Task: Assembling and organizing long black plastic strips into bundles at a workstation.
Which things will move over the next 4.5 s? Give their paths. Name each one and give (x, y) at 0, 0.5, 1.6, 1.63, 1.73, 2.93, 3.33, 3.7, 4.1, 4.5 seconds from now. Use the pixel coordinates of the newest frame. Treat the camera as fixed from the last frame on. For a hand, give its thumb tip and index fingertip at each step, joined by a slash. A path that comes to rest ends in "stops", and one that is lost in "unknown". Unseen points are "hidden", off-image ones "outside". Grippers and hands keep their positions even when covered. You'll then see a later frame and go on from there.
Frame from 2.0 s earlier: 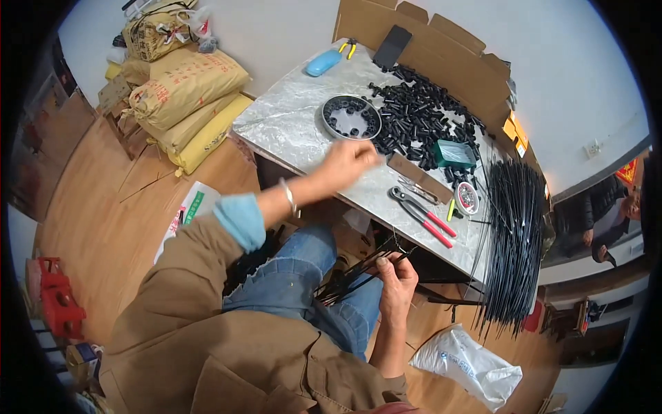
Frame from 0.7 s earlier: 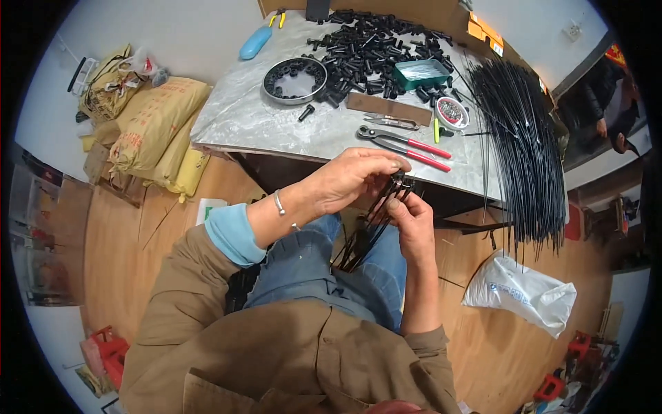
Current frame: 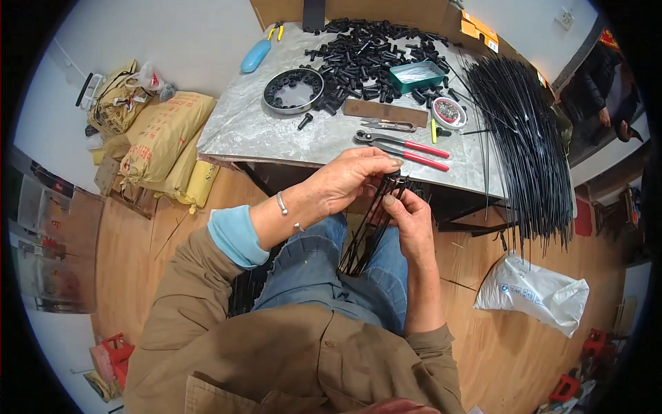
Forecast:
bundle of black strips: (369, 225) (369, 226) (374, 227) (374, 228) (373, 228) (376, 230) (376, 231) (372, 238) (378, 240) (372, 235)
small black plastic cap: (393, 173) (394, 174) (401, 174) (401, 175) (400, 176) (402, 173) (399, 177) (394, 189) (400, 184) (394, 169)
left hand: (392, 163)/(395, 164) (396, 163)/(399, 165) (405, 160)/(403, 167) (405, 160)/(404, 167) (404, 160)/(405, 167) (402, 184)/(410, 171) (399, 188)/(407, 172) (392, 194)/(402, 180) (395, 178)/(408, 176) (399, 177)/(398, 168)
right hand: (385, 197)/(383, 204) (388, 198)/(384, 202) (389, 195)/(387, 203) (389, 195)/(387, 204) (389, 196)/(386, 204) (403, 193)/(391, 200) (398, 194)/(391, 203) (388, 204)/(386, 216) (388, 200)/(389, 216) (387, 187)/(388, 199)

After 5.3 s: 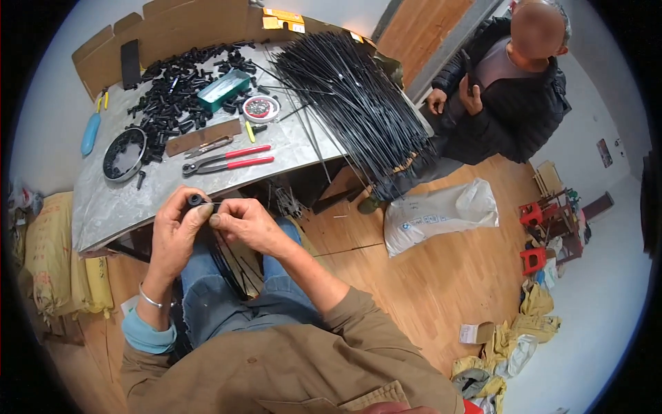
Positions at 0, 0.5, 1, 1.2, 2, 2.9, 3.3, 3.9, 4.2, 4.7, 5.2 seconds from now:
bundle of black strips: (222, 261) (203, 261) (203, 275) (204, 277) (198, 292) (205, 278) (197, 293) (197, 294) (198, 280) (203, 273) (197, 285)
small black plastic cap: (194, 201) (163, 207) (172, 225) (174, 226) hidden hidden hidden hidden hidden hidden hidden
red-handled pincers: (224, 162) (224, 162) (224, 162) (224, 162) (224, 162) (259, 156) (242, 206) (234, 198) (240, 218) (236, 245) (231, 263)
left hand: (208, 205)/(206, 205) (175, 206)/(189, 215) (155, 221)/(186, 230) (157, 222)/(185, 233) (182, 219)/(202, 229) (176, 196)/(209, 200) (166, 199)/(207, 211) (167, 198)/(205, 210) (175, 202)/(204, 207) (159, 207)/(201, 221) (159, 216)/(191, 234)
right hand: (214, 217)/(223, 229) (207, 211)/(215, 211) (184, 222)/(190, 220) (184, 217)/(190, 227) (226, 174)/(231, 179) (258, 179)/(265, 177) (277, 202)/(267, 188) (268, 189)/(263, 181) (265, 241)/(259, 224) (253, 268)/(254, 267) (244, 276)/(254, 275)

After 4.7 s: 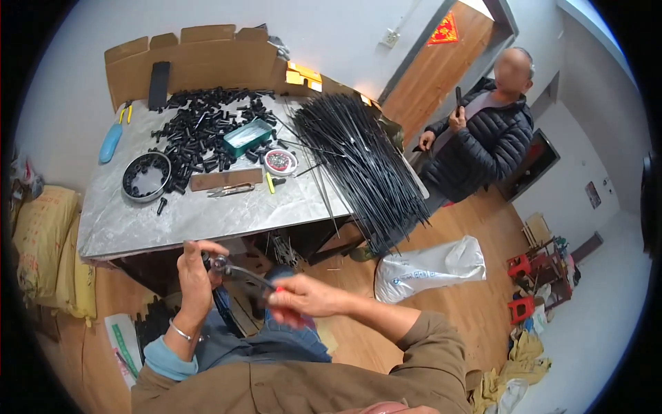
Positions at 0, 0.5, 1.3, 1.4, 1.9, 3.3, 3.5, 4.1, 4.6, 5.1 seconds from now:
bundle of black strips: (223, 305) (217, 316) (215, 326) (214, 325) (214, 323) (211, 303) (209, 296) (203, 300) (209, 327) (207, 330)
red-handled pincers: (257, 284) (253, 299) (256, 275) (257, 275) (256, 289) (272, 153) (268, 151) (260, 181) (233, 229) (234, 231)
left hand: (188, 238)/(224, 258) (188, 247)/(213, 268) (196, 242)/(225, 264) (194, 242)/(225, 263) (198, 235)/(229, 259) (191, 222)/(224, 240) (190, 217)/(222, 235) (199, 224)/(221, 215) (193, 241)/(216, 230) (195, 240)/(218, 232)
right hand: (271, 306)/(269, 305) (264, 311)/(272, 311) (280, 292)/(274, 276) (275, 291)/(270, 277) (263, 300)/(266, 306) (279, 160)/(286, 157) (276, 158)/(283, 154) (252, 183)/(253, 191) (218, 232)/(221, 244) (217, 235)/(218, 242)

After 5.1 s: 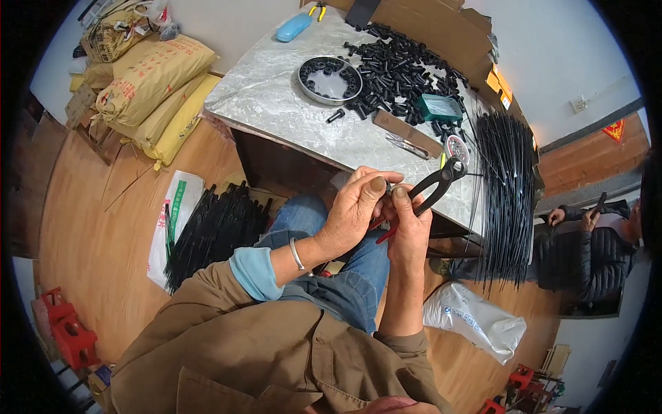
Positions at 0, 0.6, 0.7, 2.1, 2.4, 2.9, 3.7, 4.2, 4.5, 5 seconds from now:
bundle of black strips: (326, 265) (324, 267) (324, 267) (318, 266) (318, 264) (323, 267) (325, 261) (349, 251) (357, 231) (231, 223)
red-handled pincers: (424, 197) (424, 200) (424, 200) (398, 264) (400, 253) (411, 260) (408, 247) (399, 226) (398, 171) (399, 151)
left hand: (384, 180)/(400, 184) (383, 182)/(401, 186) (383, 182)/(401, 186) (379, 174)/(384, 218) (384, 174)/(386, 217) (387, 179)/(387, 217) (385, 167)/(389, 204) (378, 166)/(387, 206) (353, 94)/(369, 105) (229, 168)/(224, 167)
right hand: (399, 187)/(392, 192) (400, 189)/(392, 193) (400, 189)/(392, 193) (387, 269)/(374, 267) (394, 259)/(391, 251) (396, 264)/(395, 263) (392, 252)/(392, 252) (405, 242)/(407, 227) (383, 182)/(398, 173) (375, 156)/(395, 147)

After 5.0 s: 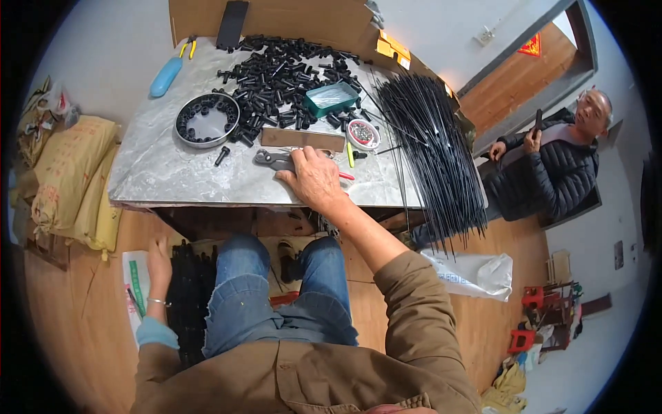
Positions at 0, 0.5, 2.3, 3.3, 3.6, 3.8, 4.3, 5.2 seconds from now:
bundle of black strips: hidden hidden (444, 155) (388, 190) (428, 177) (390, 195) (385, 102) (316, 97)
left hand: (158, 240)/(155, 240) (189, 275)/(173, 270) (201, 269)/(194, 265) (380, 184)/(399, 208) (347, 187)/(349, 183) (382, 174)/(399, 208) outside/(457, 31) (316, 24)/(336, 47)
right hand: (279, 177)/(296, 159) (400, 148)/(417, 148) (441, 130)/(449, 135) (384, 181)/(382, 199) (418, 154)/(412, 167) (383, 183)/(378, 193) (335, 157)/(325, 168) (322, 174)/(305, 176)

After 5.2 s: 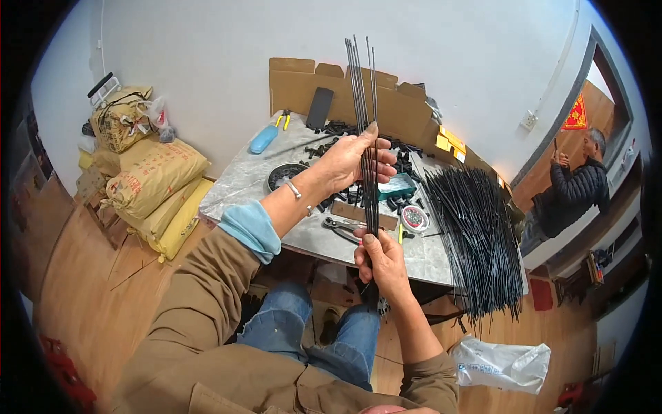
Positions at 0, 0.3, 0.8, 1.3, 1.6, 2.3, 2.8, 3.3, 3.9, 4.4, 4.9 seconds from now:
red-handled pincers: (350, 233) (350, 233) (350, 233) (350, 233) (350, 233) (350, 233) (350, 233) (350, 233) (350, 233) (399, 248) (419, 248)
bundle of black strips: (369, 181) (381, 189) (388, 194) (389, 190) (387, 186) (408, 203) (401, 184) (403, 184) (380, 177) (363, 184) (354, 215)
single black strip: hidden hidden hidden hidden (411, 212) (431, 248) (468, 226) (486, 204) hidden hidden hidden
left hand: (372, 128)/(387, 146) (383, 138)/(398, 156) (395, 155)/(404, 162) (398, 158)/(407, 160) (397, 158)/(407, 163) (424, 171)/(429, 190) (417, 161)/(422, 163) (422, 175)/(427, 175) (392, 155)/(399, 160) (383, 176)/(392, 180) (363, 230)/(377, 238)
right hand: (366, 234)/(355, 237) (384, 242)/(374, 238) (395, 234)/(390, 234) (401, 232)/(396, 235) (411, 232)/(407, 232) (431, 254)/(433, 259) (468, 224)/(467, 226) (486, 202)/(486, 206) (390, 235)/(391, 229) (407, 255)/(415, 236) (362, 217)/(356, 206)

